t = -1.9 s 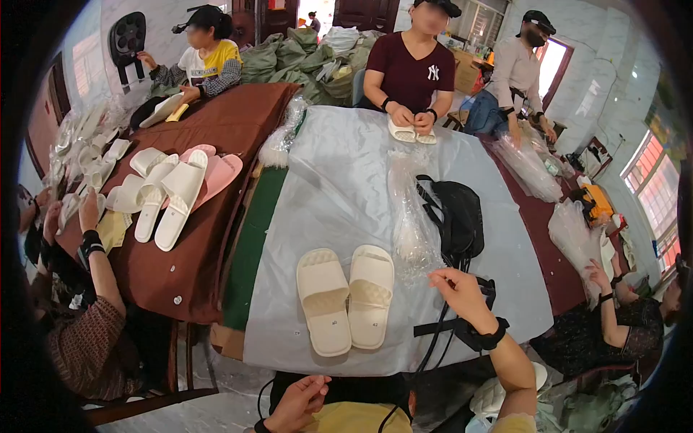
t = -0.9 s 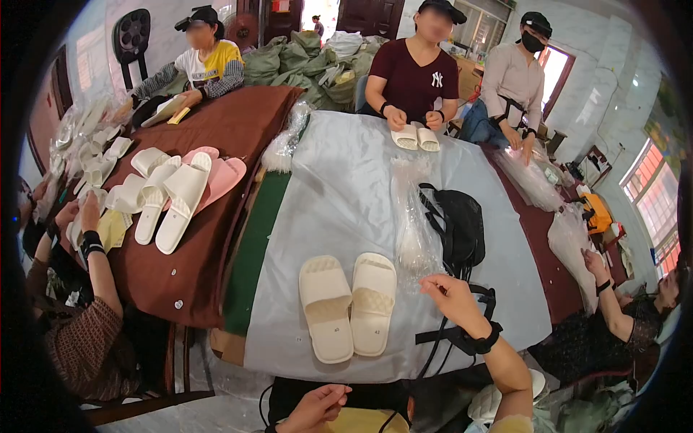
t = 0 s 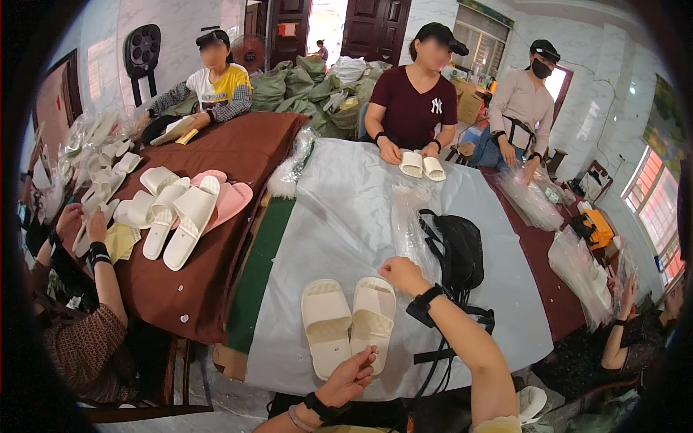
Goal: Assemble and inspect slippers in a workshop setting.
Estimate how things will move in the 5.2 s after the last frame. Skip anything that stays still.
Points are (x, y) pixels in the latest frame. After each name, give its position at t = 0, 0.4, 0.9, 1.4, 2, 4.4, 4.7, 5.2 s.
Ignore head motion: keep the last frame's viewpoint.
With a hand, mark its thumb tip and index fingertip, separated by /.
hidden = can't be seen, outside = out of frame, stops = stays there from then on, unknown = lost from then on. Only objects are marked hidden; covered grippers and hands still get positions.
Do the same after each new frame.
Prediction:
thin translucent plastic tie: (378, 277) (369, 276) (364, 283) (332, 315) (332, 320) (351, 293) stops
left hand: (367, 349)/(375, 352) (365, 348)/(372, 347) (353, 339)/(361, 333) (335, 336)/(345, 336) (335, 335)/(340, 335) (348, 291)/(350, 290) stops
right hand: (380, 271)/(385, 271) (368, 271)/(377, 272) (370, 259)/(369, 258) (337, 300)/(336, 296) (329, 306)/(331, 306) (355, 299)/(355, 295) stops

